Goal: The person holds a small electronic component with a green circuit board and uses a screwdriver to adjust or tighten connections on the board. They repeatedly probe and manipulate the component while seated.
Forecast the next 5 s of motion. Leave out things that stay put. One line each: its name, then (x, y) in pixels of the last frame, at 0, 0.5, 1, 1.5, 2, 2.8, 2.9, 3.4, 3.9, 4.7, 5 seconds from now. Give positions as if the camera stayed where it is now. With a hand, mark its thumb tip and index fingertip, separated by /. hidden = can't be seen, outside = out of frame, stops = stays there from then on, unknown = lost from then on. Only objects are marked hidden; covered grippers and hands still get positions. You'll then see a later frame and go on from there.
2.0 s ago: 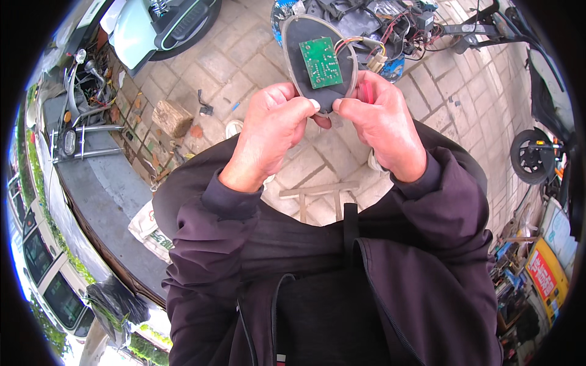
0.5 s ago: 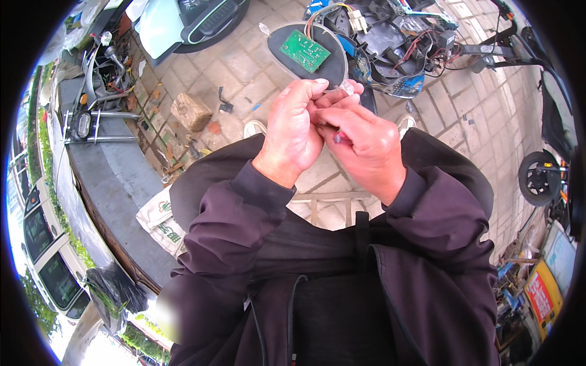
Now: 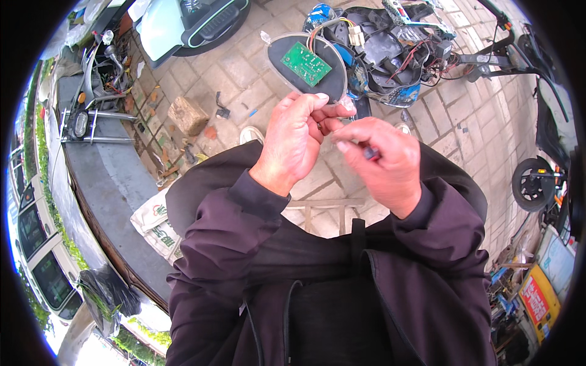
oval instrument panel with green circuit board: (307, 66) (321, 71) (306, 64) (323, 63) (321, 61) (324, 62) (325, 62) (290, 48) (250, 45) (262, 50) (259, 51)
red-handled screwdriver: (370, 153) (410, 112) (378, 126) hidden hidden hidden hidden hidden (381, 112) (370, 115) (361, 117)
left hand: (320, 98)/(334, 95) (326, 101)/(341, 99) (318, 95)/(325, 103) (337, 93)/(340, 94) (336, 93)/(339, 94) (335, 95)/(337, 97) (334, 95)/(337, 97) (307, 82)/(311, 85) (259, 70)/(284, 80) (270, 75)/(287, 87) (272, 77)/(284, 87)
right hand: (346, 140)/(342, 129) (378, 110)/(381, 109) (353, 130)/(348, 125) (359, 117)/(358, 122) (360, 113)/(362, 120) (354, 116)/(353, 129) (355, 115)/(353, 131) (399, 94)/(383, 111) (377, 121)/(378, 102) (363, 122)/(365, 108) (355, 126)/(362, 114)

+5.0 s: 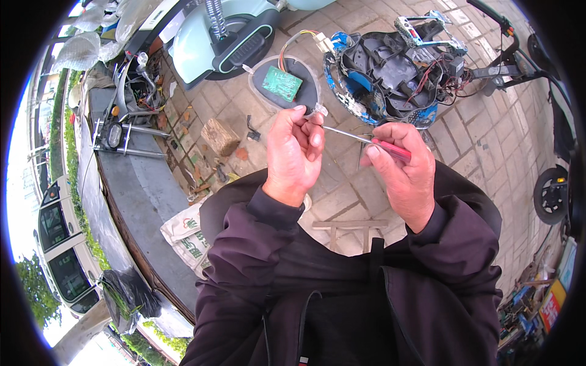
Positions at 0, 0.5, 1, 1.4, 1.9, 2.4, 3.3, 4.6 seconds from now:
oval instrument panel with green circuit board: (284, 84) (286, 84) (286, 84) (315, 91) (349, 101) (354, 102) (360, 107) (364, 111)
red-handled screwdriver: (375, 143) (376, 142) (381, 142) (410, 140) (417, 144) (412, 145) (404, 145) (403, 149)
left hand: (297, 108)/(307, 117) (299, 108)/(311, 116) (299, 109)/(314, 117) (328, 118)/(324, 126) (357, 130)/(355, 135) (361, 134)/(359, 136) (364, 137)/(360, 142) (364, 139)/(361, 146)
right hand: (370, 151)/(376, 139) (372, 151)/(378, 141) (378, 148)/(382, 138) (408, 147)/(411, 137) (419, 146)/(423, 143) (411, 149)/(419, 145) (404, 149)/(416, 142) (396, 151)/(413, 146)

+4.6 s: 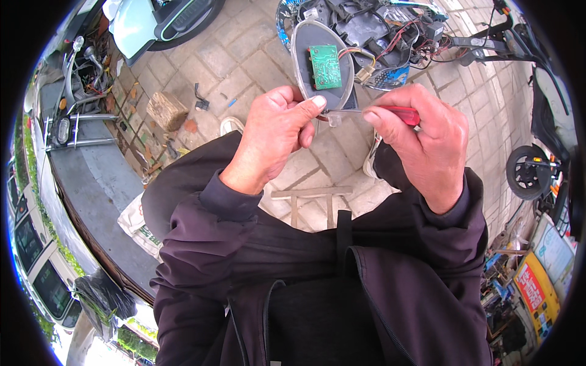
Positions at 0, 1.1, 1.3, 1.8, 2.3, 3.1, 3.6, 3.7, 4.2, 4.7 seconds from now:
red-handled screwdriver: (375, 113) (386, 109) (387, 107) (383, 107) (382, 108) (378, 121) (384, 122) (385, 121) (398, 121) (388, 122)
right hand: (366, 115)/(388, 109) (378, 107)/(394, 100) (378, 104)/(394, 97) (379, 107)/(395, 78) (387, 109)/(394, 95) (376, 128)/(391, 115) (383, 127)/(396, 115) (385, 126)/(398, 114) (396, 127)/(407, 113) (386, 129)/(398, 116)

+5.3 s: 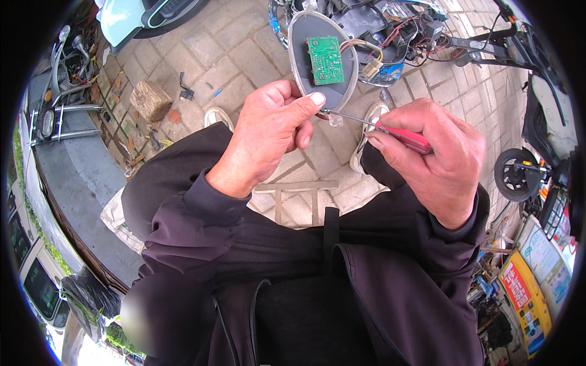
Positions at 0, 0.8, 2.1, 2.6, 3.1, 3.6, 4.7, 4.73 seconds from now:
red-handled screwdriver: (379, 126) (377, 122) (373, 118) (370, 119) (371, 118) (372, 115) (423, 93) (425, 92)
right hand: (378, 134)/(393, 124) (373, 130)/(386, 116) (364, 122)/(384, 117) (356, 124)/(374, 111) (368, 125)/(377, 106) (369, 121)/(383, 109) (429, 87)/(433, 84) (431, 87)/(435, 83)

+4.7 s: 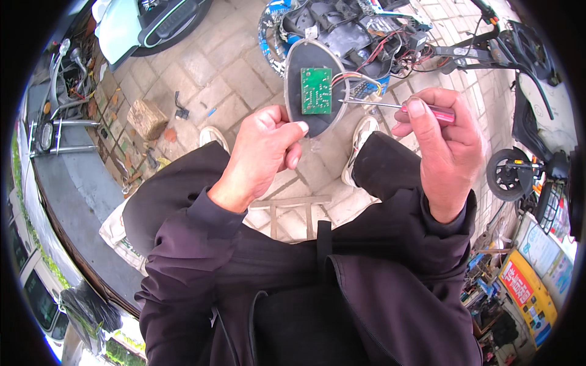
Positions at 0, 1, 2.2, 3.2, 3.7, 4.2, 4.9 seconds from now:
oval instrument panel with green circuit board: (317, 90) (303, 82) (302, 84) (314, 112) (310, 109) (308, 102) (307, 95)
red-handled screwdriver: (403, 108) (377, 121) (367, 109) (378, 116) (373, 123) (379, 112) (376, 115)
left hand: (305, 124)/(302, 128) (295, 119)/(300, 119) (308, 120)/(308, 114) (276, 96)/(276, 101) (278, 97)/(277, 101) (266, 92)/(270, 102) (260, 88)/(266, 107)
right hand: (407, 102)/(413, 98) (397, 99)/(387, 101) (349, 105)/(342, 103) (361, 119)/(351, 107) (351, 129)/(343, 114) (358, 118)/(349, 109) (349, 118)/(346, 107)

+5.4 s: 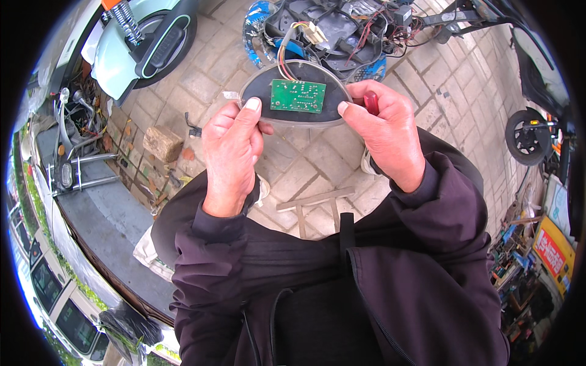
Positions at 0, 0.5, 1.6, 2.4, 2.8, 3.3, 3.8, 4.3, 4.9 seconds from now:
oval instrument panel with green circuit board: (297, 95) (298, 95) (298, 94) (297, 93) (300, 89) (297, 91) (291, 97) (295, 104) (308, 111)
left hand: (253, 100)/(260, 117) (257, 102)/(265, 115) (259, 99)/(259, 118) (258, 98)/(264, 100) (269, 99)/(270, 96) (267, 99)/(267, 94) (249, 90)/(259, 103) (257, 95)/(263, 94) (266, 100)/(272, 100)
right hand: (346, 108)/(341, 101) (346, 105)/(341, 99) (348, 104)/(342, 91) (348, 105)/(345, 90) (348, 102)/(342, 89) (343, 102)/(338, 89) (338, 108)/(332, 95) (339, 100)/(339, 98) (338, 94)/(343, 98)

